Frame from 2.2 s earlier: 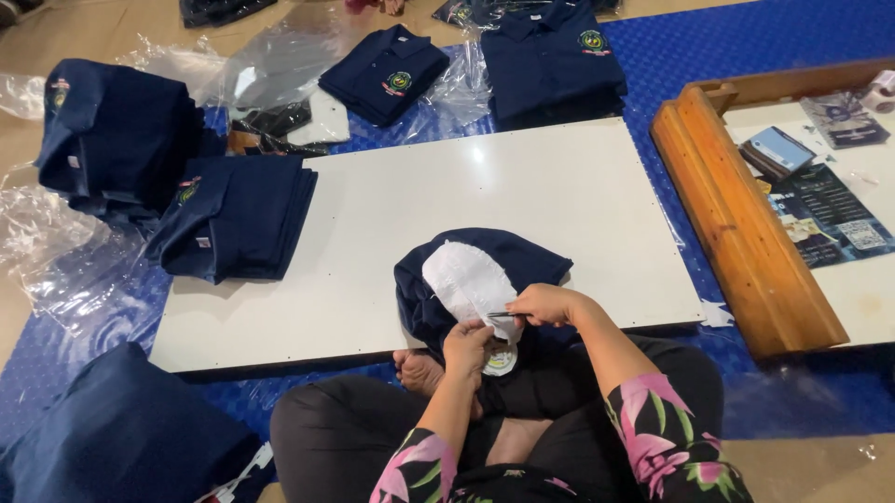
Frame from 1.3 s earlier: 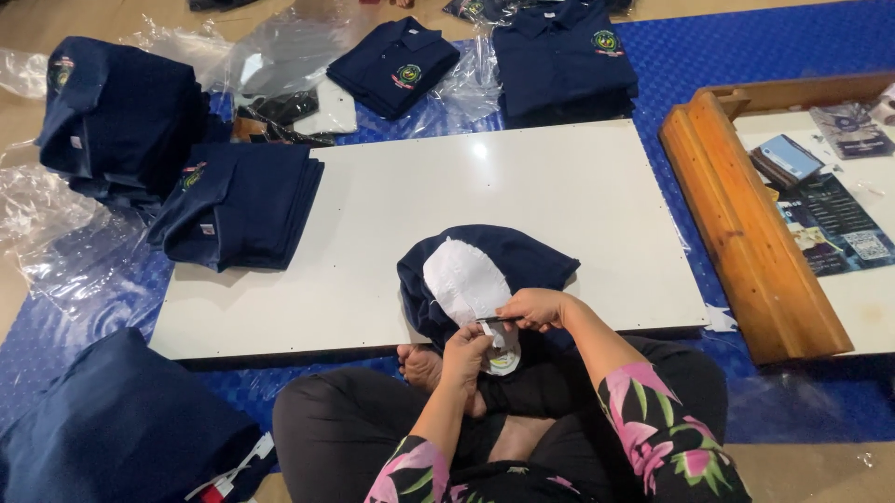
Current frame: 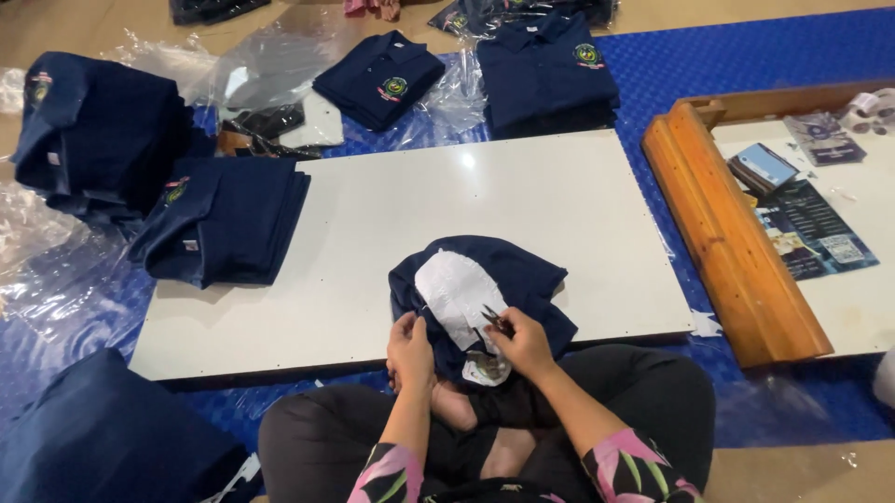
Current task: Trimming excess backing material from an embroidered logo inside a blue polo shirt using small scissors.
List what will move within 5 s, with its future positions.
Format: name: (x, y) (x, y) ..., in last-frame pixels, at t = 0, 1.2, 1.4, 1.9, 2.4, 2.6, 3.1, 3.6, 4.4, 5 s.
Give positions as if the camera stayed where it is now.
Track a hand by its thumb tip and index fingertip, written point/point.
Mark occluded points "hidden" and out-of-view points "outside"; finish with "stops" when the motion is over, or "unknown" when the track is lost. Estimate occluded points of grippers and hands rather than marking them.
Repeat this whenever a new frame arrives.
navy polo shirt with white embroidery backing: (475, 303) (476, 298) (477, 300) (476, 303) (474, 298) (477, 299) (478, 303) (458, 306) (399, 299) (410, 311)
small black scissors: (496, 320) (512, 309) (508, 306) (540, 300) (532, 298) (529, 301) (525, 306) (516, 307) (499, 310) (487, 310)
left hand: (422, 318)/(412, 313) (457, 321)/(453, 318) (457, 324)/(455, 319) (430, 291)/(425, 296) (439, 314)/(424, 305) (441, 299)/(430, 300) (450, 305)/(440, 304) (399, 341)/(393, 350) (431, 287)/(454, 290) (442, 318)/(442, 330)
right hand: (485, 336)/(497, 327) (498, 314)/(501, 312) (496, 320)/(499, 319) (533, 306)/(531, 297) (531, 300)/(525, 292) (534, 307)/(525, 295) (532, 311)/(522, 298) (501, 299)/(510, 287) (481, 308)/(478, 296) (496, 295)/(480, 313)

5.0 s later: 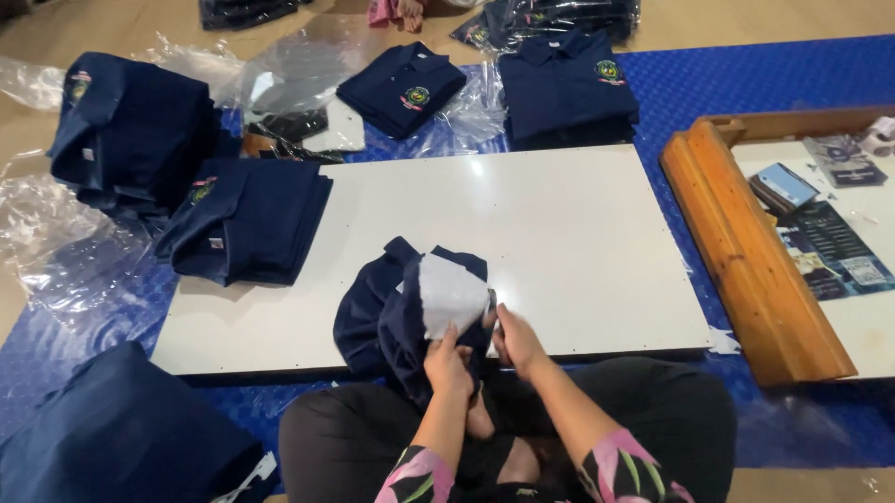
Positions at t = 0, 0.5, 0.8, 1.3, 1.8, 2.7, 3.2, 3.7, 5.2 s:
small black scissors: (494, 317) (474, 379) (466, 382) (483, 366) (484, 364) (483, 360) stops
left hand: (449, 324)/(448, 336) (445, 350)/(443, 352) (432, 346)/(431, 350) (458, 325)/(467, 327) (456, 324)/(468, 328) (457, 330)/(465, 337) (456, 331)/(465, 333) (454, 334)/(462, 337) (458, 332)/(464, 342)
right hand: (503, 303)/(486, 320) (482, 363)/(461, 386) (475, 370)/(456, 387) (495, 352)/(478, 381) (497, 351)/(475, 377) (496, 346)/(476, 375) (501, 339)/(479, 368) (486, 349)/(475, 369) (491, 342)/(476, 368)

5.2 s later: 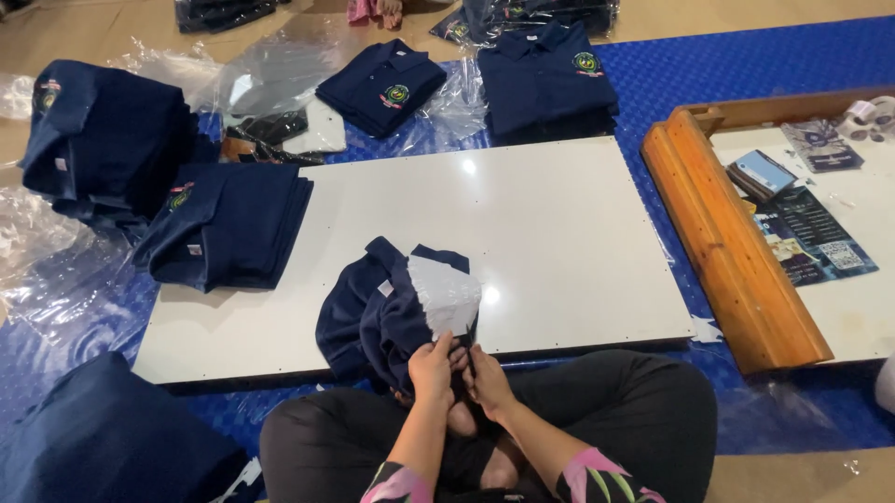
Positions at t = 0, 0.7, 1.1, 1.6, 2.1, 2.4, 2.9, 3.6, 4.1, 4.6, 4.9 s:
navy polo shirt with white embroidery backing: (400, 317) (418, 314) stops
small black scissors: (470, 358) (481, 317) (475, 331) (467, 349) (470, 347) (468, 347) (477, 337) (468, 333) (466, 337) (457, 352) (454, 355)
left hand: (445, 334)/(452, 344) (444, 329)/(416, 324) (423, 316)/(414, 310) (420, 327)/(403, 321) (449, 334)/(438, 313) (439, 327)/(439, 311) (423, 318)/(428, 300) (443, 333)/(444, 332) (455, 330)/(456, 326) (451, 340)/(451, 334) (440, 335)/(444, 337)
right hand: (479, 343)/(465, 369) (477, 321)/(489, 320) (479, 341)/(473, 351) (474, 337)/(471, 361) (476, 335)/(468, 352) (467, 342)/(465, 356) (461, 343)/(462, 342) (453, 338)/(470, 329) (459, 336)/(460, 325) (456, 344)/(448, 336) (450, 345)/(445, 340)

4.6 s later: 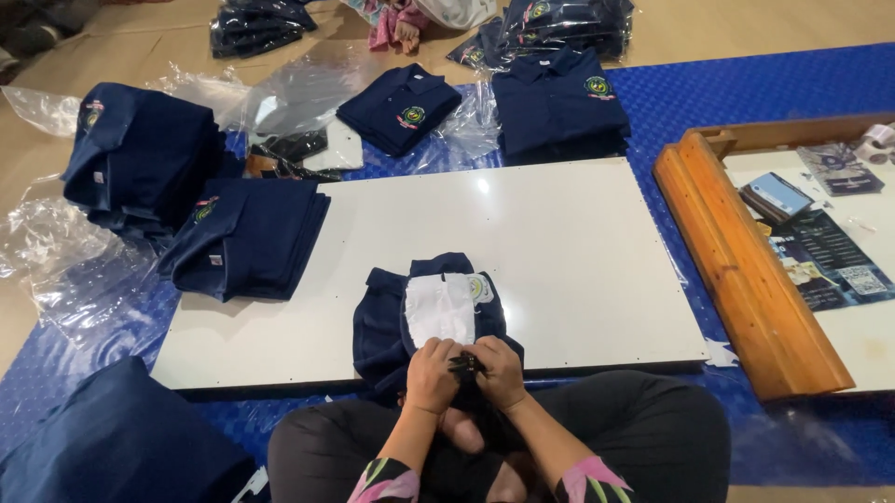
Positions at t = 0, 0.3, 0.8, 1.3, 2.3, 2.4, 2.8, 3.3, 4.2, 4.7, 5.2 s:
small black scissors: (467, 365) (463, 368) (484, 360) (484, 333) (489, 337) (494, 337) (482, 366) (476, 359) (472, 361) (458, 354) (475, 364)
left hand: (462, 352)/(461, 347) (450, 347)/(454, 349) (440, 348)/(444, 345) (458, 353)/(459, 351) (458, 359)/(451, 345) (459, 360)/(453, 349) (456, 367)/(458, 368) (456, 372)/(461, 375) (465, 387)/(463, 379) (469, 401)/(476, 398) (416, 366)/(418, 374)
right hand: (466, 356)/(458, 349) (460, 358)/(455, 353) (472, 350)/(467, 352) (468, 343)/(470, 352) (470, 349)/(470, 354) (476, 341)/(480, 346) (488, 358)/(494, 386) (482, 351)/(497, 377) (473, 355)/(492, 374) (462, 348)/(473, 370) (474, 356)/(480, 377)

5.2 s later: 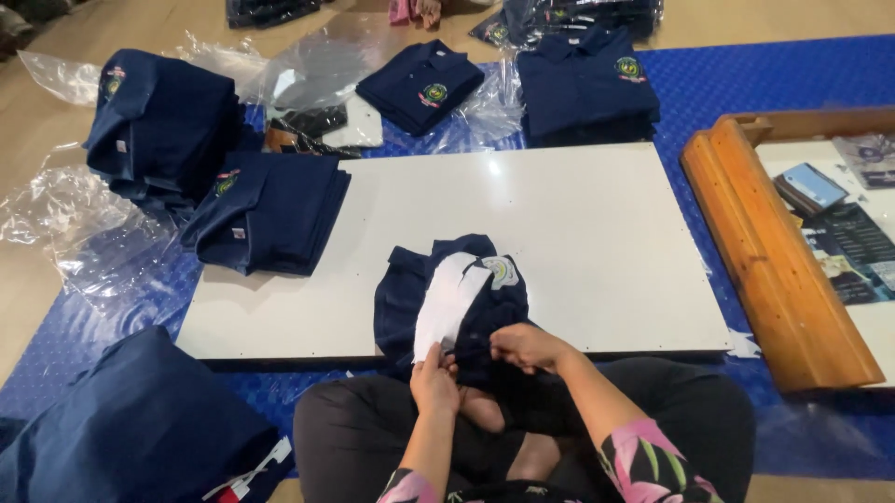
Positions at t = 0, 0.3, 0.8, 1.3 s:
navy polo shirt with white embroidery backing: (450, 309) (453, 308) (470, 309) (479, 297)
small black scissors: (492, 345) (518, 257) (536, 318) (537, 327)
left hand: (432, 346)/(434, 354) (450, 362)/(446, 346) (455, 309)/(452, 303) (441, 334)/(443, 323)
right hand: (492, 338)/(497, 358) (506, 260)/(508, 270) (527, 304)/(541, 323) (525, 331)/(538, 323)

